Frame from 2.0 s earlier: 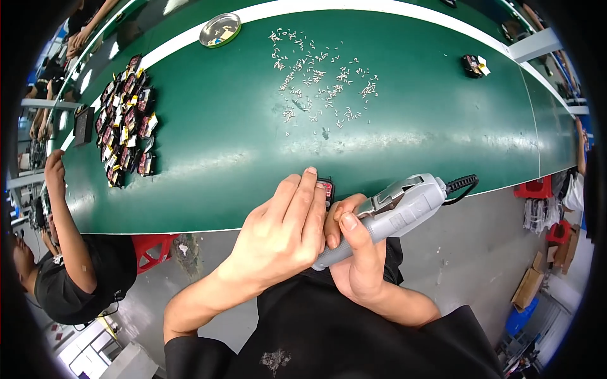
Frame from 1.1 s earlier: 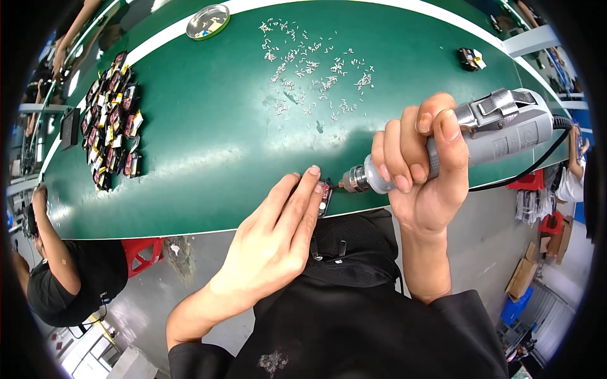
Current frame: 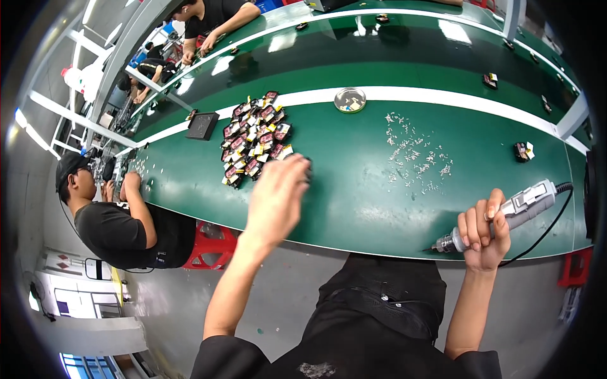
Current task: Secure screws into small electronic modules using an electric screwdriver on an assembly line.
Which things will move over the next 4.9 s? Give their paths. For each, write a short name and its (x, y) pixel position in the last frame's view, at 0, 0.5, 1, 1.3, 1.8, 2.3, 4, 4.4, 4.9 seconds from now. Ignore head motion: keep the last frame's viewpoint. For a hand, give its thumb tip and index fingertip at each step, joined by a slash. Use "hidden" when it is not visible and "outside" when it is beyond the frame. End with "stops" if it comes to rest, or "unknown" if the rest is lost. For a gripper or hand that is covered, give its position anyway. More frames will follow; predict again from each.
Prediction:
grey electric screwdriver: (501, 216) (489, 220) (490, 220) (491, 222) (489, 226) (484, 242) (488, 221) (488, 226) (487, 217)
small black and red electronic module: (490, 81) (490, 81) (490, 81) (490, 81) (490, 81) (490, 81) (490, 81) (470, 60) (383, 174)
tiny silver screw: hidden hidden hidden hidden hidden (398, 259) (423, 234) (432, 239) (417, 233)
left hand: (297, 186)/(305, 164) (339, 154)/(342, 137) (380, 134)/(381, 130) (378, 130)/(376, 127) (371, 215)/(373, 212) (396, 250)/(401, 260) (424, 79)/(417, 67) (432, 77)/(429, 62) (343, 204)/(361, 176)
right hand: (502, 215)/(491, 215) (487, 208)/(480, 212) (489, 211)/(482, 215) (489, 212)/(483, 215) (498, 212)/(491, 217) (520, 223)/(509, 223) (486, 216)/(477, 218) (475, 222)/(472, 222) (490, 207)/(480, 214)

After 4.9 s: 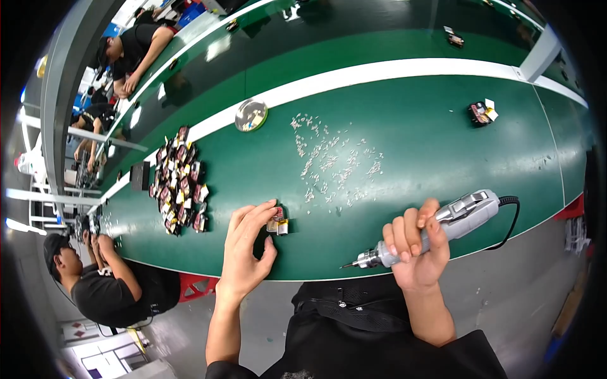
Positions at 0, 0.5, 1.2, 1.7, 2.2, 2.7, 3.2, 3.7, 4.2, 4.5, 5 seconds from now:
grey electric screwdriver: (434, 229) (396, 277) (371, 287) (383, 299) (380, 251) (346, 262) (365, 240) (437, 243) (436, 237) stops
small black and red electronic module: (277, 220) (275, 233) (330, 265) (336, 267) (341, 267) (343, 269) (332, 268) (157, 215) hidden hidden hidden
tiny silver screw: (341, 267) (312, 317) hidden hidden (315, 266) hidden hidden hidden hidden hidden hidden
left hand: (269, 238)/(276, 208) (281, 229)/(281, 218) (320, 280)/(323, 260) (322, 284)/(324, 262) (319, 286)/(325, 263) (320, 284)/(326, 263) (317, 283)/(324, 261) (189, 208)/(174, 188) (290, 155)/(287, 143) (293, 138)/(295, 131) (283, 152)/(279, 153)
right hand: (437, 217)/(426, 225) (394, 267)/(390, 273) (329, 291)/(335, 289) (390, 311)/(380, 305) (412, 235)/(377, 238) (341, 264)/(349, 257) (315, 268)/(339, 257) (439, 244)/(430, 242) (436, 224)/(427, 234) (434, 228)/(424, 235) (431, 231)/(424, 238)

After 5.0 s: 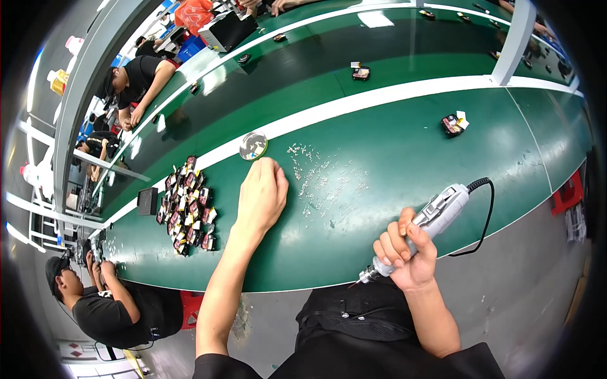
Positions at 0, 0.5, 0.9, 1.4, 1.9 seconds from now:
grey electric screwdriver: (421, 230) (414, 237) (399, 263) (403, 260) (407, 261)
left hand: (281, 173)/(278, 174) (298, 255)/(300, 255) (313, 284)/(325, 293) (319, 285)/(331, 293) (333, 283)/(333, 289)
right hand: (415, 226)/(410, 234) (421, 214)/(411, 226) (433, 229)/(415, 241) (439, 224)/(421, 238) (438, 233)/(419, 241)

